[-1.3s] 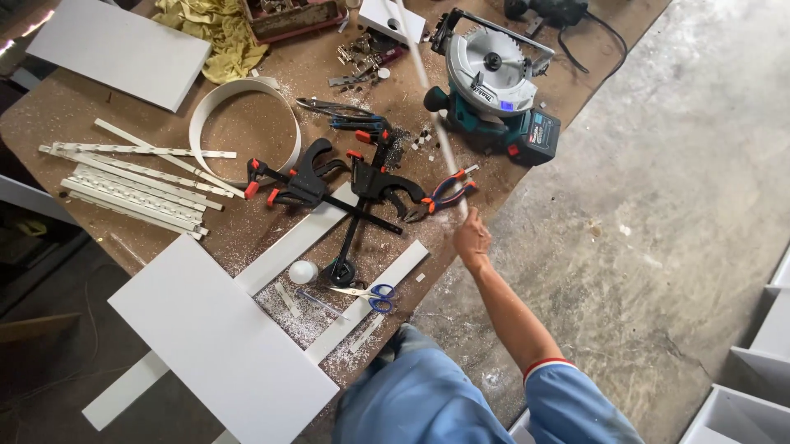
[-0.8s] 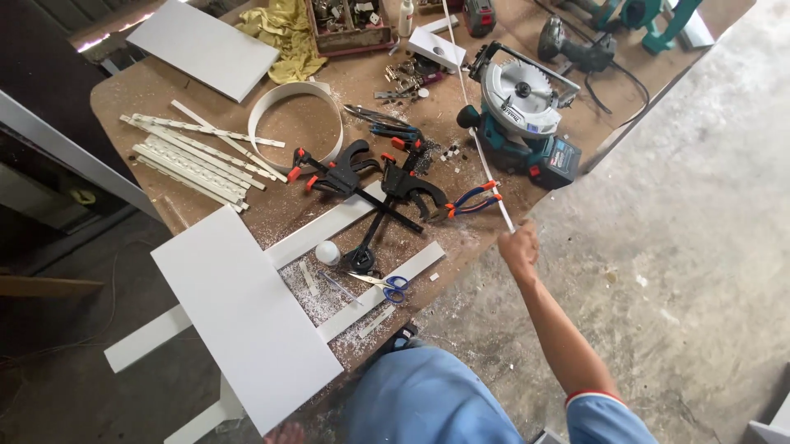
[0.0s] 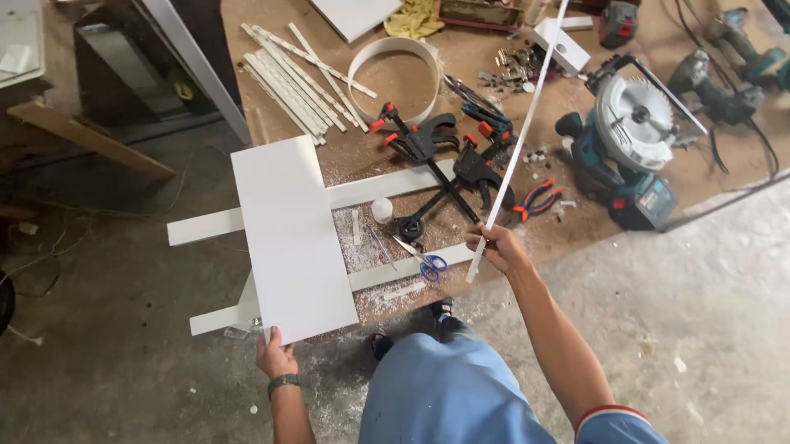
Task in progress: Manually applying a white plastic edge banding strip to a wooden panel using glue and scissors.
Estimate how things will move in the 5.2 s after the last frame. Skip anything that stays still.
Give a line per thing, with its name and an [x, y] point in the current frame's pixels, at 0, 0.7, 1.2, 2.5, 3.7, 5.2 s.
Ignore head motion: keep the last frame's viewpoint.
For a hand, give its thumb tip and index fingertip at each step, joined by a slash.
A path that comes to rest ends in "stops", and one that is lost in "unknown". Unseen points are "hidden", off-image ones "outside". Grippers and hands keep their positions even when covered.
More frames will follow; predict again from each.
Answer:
white rectangular panel: [294, 239] [309, 218] [273, 234] [324, 238] [311, 206] [314, 208]
long white edge banding strip: [525, 130] [460, 73] [485, 53] [376, 106] [302, 132] [303, 128]
left hand: [273, 326]/[265, 322] [312, 328]/[299, 331] [286, 322]/[269, 322] [307, 333]/[312, 321] [286, 352]/[286, 323] [302, 332]/[288, 332]
right hand: [486, 225]/[479, 225] [410, 130]/[408, 123] [439, 118]/[429, 113] [355, 171]/[359, 153] [298, 217]/[304, 206] [295, 223]/[305, 208]

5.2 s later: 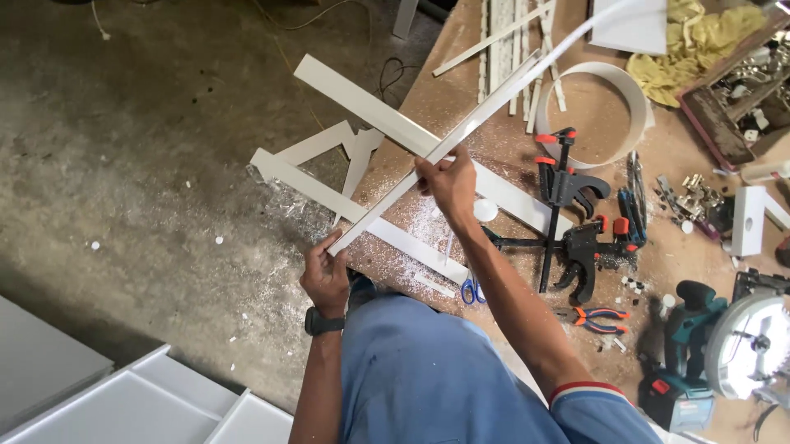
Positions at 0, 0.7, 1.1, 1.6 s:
white rectangular panel: [434, 155] [433, 154] [425, 165] [419, 169]
long white edge banding strip: [512, 90] [507, 87] [535, 66] [541, 46]
left hand: [343, 248]/[333, 238] [343, 246]/[336, 240] [333, 254]/[327, 248] [331, 257]/[324, 251]
right hand: [421, 159]/[437, 154] [427, 160]/[436, 168] [488, 113]/[488, 106] [529, 54]/[528, 55]

